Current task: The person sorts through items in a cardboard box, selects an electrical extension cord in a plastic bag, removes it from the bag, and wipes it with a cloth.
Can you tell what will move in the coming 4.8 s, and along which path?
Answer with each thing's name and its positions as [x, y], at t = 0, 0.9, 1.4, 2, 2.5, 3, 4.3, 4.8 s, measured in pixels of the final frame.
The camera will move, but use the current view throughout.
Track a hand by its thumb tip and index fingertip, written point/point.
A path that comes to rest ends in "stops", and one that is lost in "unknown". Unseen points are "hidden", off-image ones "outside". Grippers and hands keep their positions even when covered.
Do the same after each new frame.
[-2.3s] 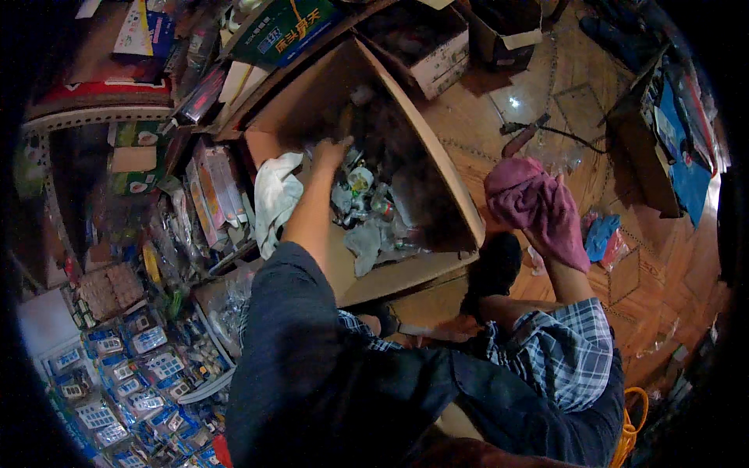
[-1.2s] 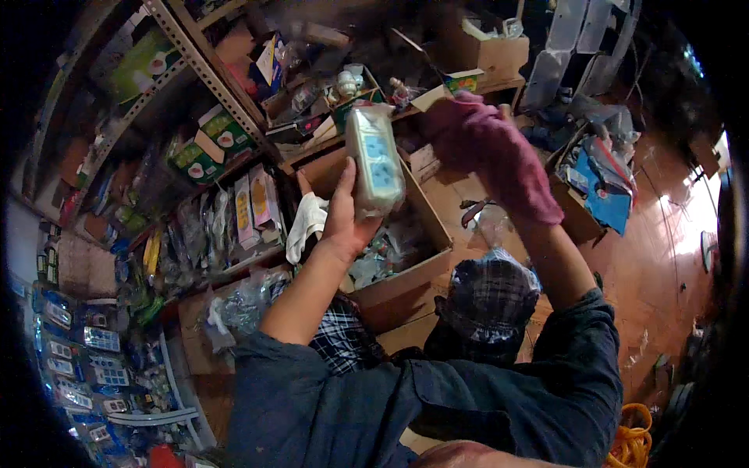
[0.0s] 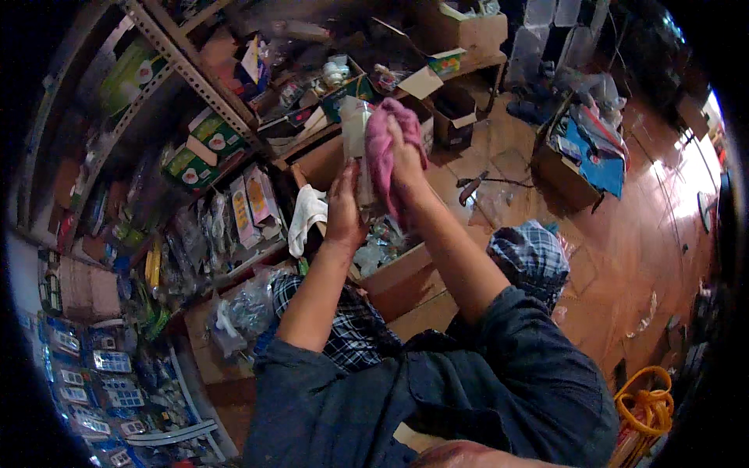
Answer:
white power strip in clear plastic bag: [357, 146] [322, 142] [378, 193] [338, 145] [379, 224] [315, 162] [282, 155] [317, 155]
pink cloth: [389, 146] [358, 182] [426, 156] [370, 178] [401, 170] [395, 195] [356, 192] [385, 172]
left hand: [360, 165]/[371, 152] [314, 142]/[304, 131] [354, 181]/[376, 172] [319, 166]/[340, 170] [363, 186]/[377, 187] [288, 157]/[306, 147] [279, 149]/[272, 146] [321, 155]/[323, 152]
right hand: [391, 125]/[391, 109] [351, 188]/[347, 173] [415, 132]/[402, 133] [343, 196]/[340, 190] [387, 147]/[382, 144] [386, 165]/[393, 163] [351, 185]/[350, 176] [354, 182]/[353, 168]

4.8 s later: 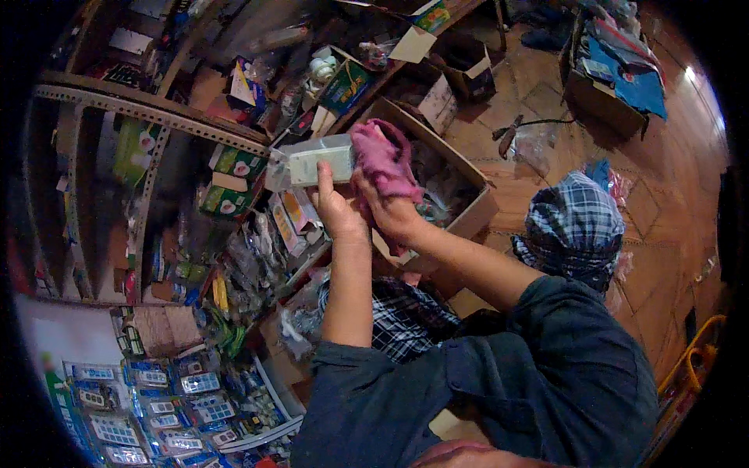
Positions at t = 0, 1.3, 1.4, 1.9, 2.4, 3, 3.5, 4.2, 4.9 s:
white power strip in clear plastic bag: [317, 164] [271, 180] [284, 177] [325, 167] [345, 203] [297, 197] [274, 205] [258, 238] [277, 204]
pink cloth: [386, 161] [353, 169] [343, 206] [347, 200] [391, 164] [372, 216] [380, 214] [385, 100] [467, 83]
left hand: [319, 163]/[324, 156] [291, 195]/[313, 174] [313, 195]/[329, 174] [348, 188]/[359, 175] [333, 177]/[359, 171] [294, 192]/[309, 178] [304, 177]/[305, 174] [272, 236]/[255, 229] [305, 171]/[301, 163]
right hand: [355, 183]/[354, 167] [345, 219]/[322, 193] [351, 227]/[331, 199] [357, 238]/[334, 213] [399, 139]/[377, 142] [364, 223]/[360, 217] [372, 183]/[363, 188] [380, 48]/[365, 60] [462, 60]/[447, 60]

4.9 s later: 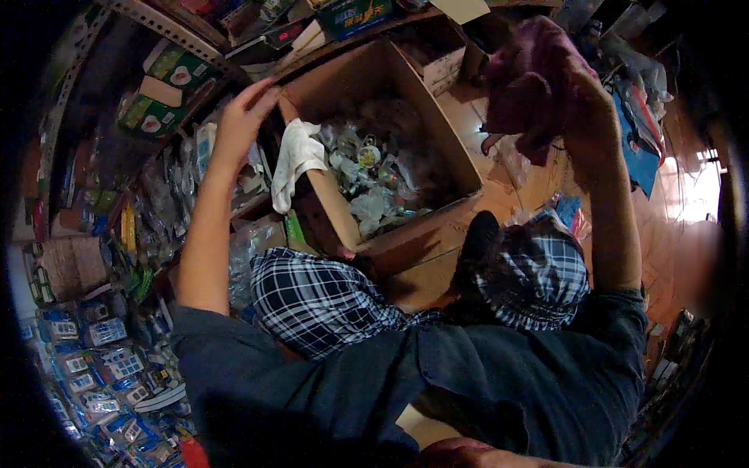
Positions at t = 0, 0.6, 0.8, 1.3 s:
pink cloth: [538, 84] [461, 121] [446, 105] [562, 118]
left hand: [256, 103]/[251, 89] [430, 55]/[448, 72] [434, 41]/[447, 58] [560, 200]/[572, 164]
right hand: [553, 60]/[526, 46] [503, 90]/[486, 90] [491, 104]/[479, 98] [539, 117]/[537, 103]

